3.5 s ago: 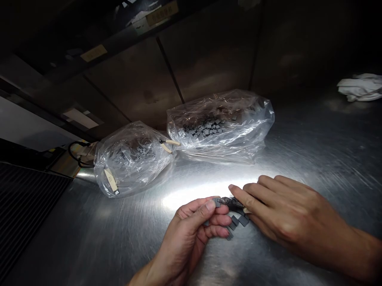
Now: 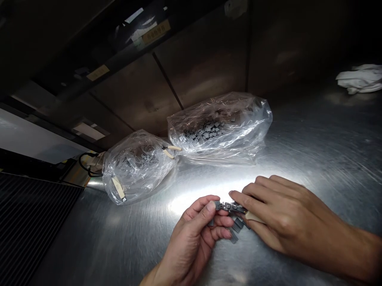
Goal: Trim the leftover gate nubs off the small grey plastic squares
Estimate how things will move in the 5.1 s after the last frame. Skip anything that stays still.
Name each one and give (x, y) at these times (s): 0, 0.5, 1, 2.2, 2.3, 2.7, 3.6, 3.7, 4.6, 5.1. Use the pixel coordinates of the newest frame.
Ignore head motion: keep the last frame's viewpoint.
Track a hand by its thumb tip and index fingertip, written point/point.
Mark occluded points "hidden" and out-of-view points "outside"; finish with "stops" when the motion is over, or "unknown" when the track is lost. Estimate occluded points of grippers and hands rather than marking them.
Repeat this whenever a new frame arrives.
right hand: (246, 206)/(232, 199) (248, 203)/(233, 200) (249, 204)/(232, 202) (246, 204)/(236, 200) (246, 206)/(238, 204) (251, 205)/(235, 199) (247, 206)/(234, 197) (247, 207)/(236, 203) (249, 201)/(235, 193) (247, 204)/(234, 202)

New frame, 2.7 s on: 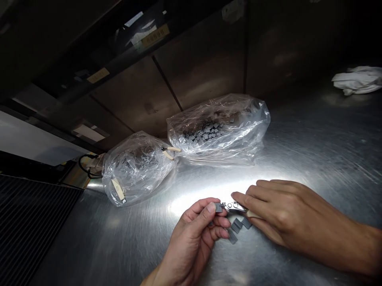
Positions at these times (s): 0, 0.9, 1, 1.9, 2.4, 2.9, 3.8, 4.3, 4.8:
cream-handled side cutters: (247, 211) (247, 211) (246, 215) (247, 206) (246, 215) (247, 211) (258, 194) (263, 201) (260, 204)
small grey plastic square: hidden hidden hidden hidden hidden hidden (258, 210) (258, 210) (231, 223)
left hand: (219, 203)/(220, 202) (220, 204)/(221, 203) (220, 204)/(221, 203) (218, 204)/(220, 201) (220, 205)/(220, 200) (221, 205)/(225, 211) (219, 208)/(219, 215) (214, 210)/(219, 215) (232, 221)/(237, 223)
right hand: (250, 205)/(234, 200) (246, 206)/(233, 198) (245, 208)/(235, 204) (247, 201)/(234, 194) (246, 205)/(233, 203) (245, 204)/(234, 198) (257, 201)/(246, 207) (263, 207)/(251, 213) unknown

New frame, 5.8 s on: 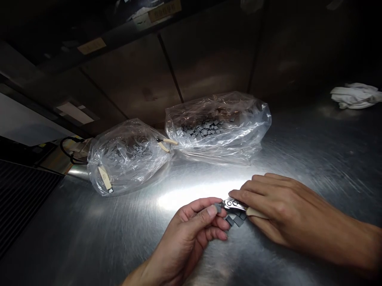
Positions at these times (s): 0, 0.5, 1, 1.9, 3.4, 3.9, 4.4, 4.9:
left hand: (221, 206)/(224, 202) (220, 206)/(224, 202) (220, 207)/(224, 203) (220, 207)/(223, 202) (214, 204)/(220, 200) (214, 204)/(218, 200) (211, 201)/(218, 202) (212, 198)/(219, 203)
right hand: (248, 203)/(233, 202) (247, 204)/(232, 202) (248, 204)/(232, 203) (248, 201)/(233, 198) (249, 199)/(234, 194) (248, 198)/(234, 195) (248, 199)/(234, 194) (246, 201)/(232, 198)

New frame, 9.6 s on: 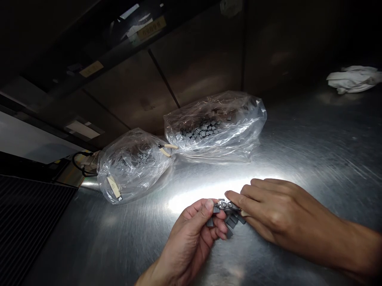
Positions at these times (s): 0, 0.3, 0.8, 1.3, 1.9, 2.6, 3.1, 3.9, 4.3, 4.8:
right hand: (243, 202)/(228, 198) (244, 198)/(230, 192) (248, 198)/(230, 196) (249, 198)/(231, 197) (244, 202)/(235, 202) (251, 199)/(233, 199) (251, 200)/(233, 201) (245, 201)/(233, 201) (247, 203)/(232, 205) (248, 203)/(230, 204)

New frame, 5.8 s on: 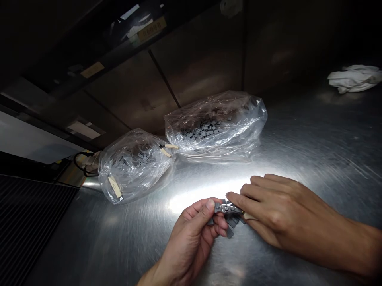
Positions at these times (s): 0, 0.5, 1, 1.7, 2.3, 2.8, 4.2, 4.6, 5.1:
cream-handled side cutters: (244, 213) (243, 214) (243, 210) (243, 210) (252, 187) (261, 204) (249, 198) (249, 204) (249, 203)
small grey plastic square: (217, 208) (217, 208) (218, 208) (217, 208) (212, 204) (206, 219) hidden hidden hidden
small grey plastic square: hidden hidden hidden hidden (258, 213) (258, 213) (221, 204) (218, 205) (218, 207)
handful of grey plastic squares: (211, 222) (210, 221) (211, 223) (211, 222) (206, 219) (201, 218) (207, 226) (209, 226) (210, 226)
left hand: (215, 200)/(224, 204) (216, 200)/(224, 205) (216, 200)/(223, 204) (217, 200)/(224, 204) (213, 200)/(219, 203) (207, 204)/(211, 209) (218, 205)/(220, 197) (222, 206)/(224, 201) (220, 205)/(224, 201)
right hand: (246, 203)/(235, 207) (249, 200)/(232, 202) (243, 200)/(230, 198) (248, 200)/(233, 200) (250, 187)/(239, 187) (266, 212)/(259, 217) (249, 197)/(230, 194) (251, 205)/(238, 210) (250, 203)/(241, 208)

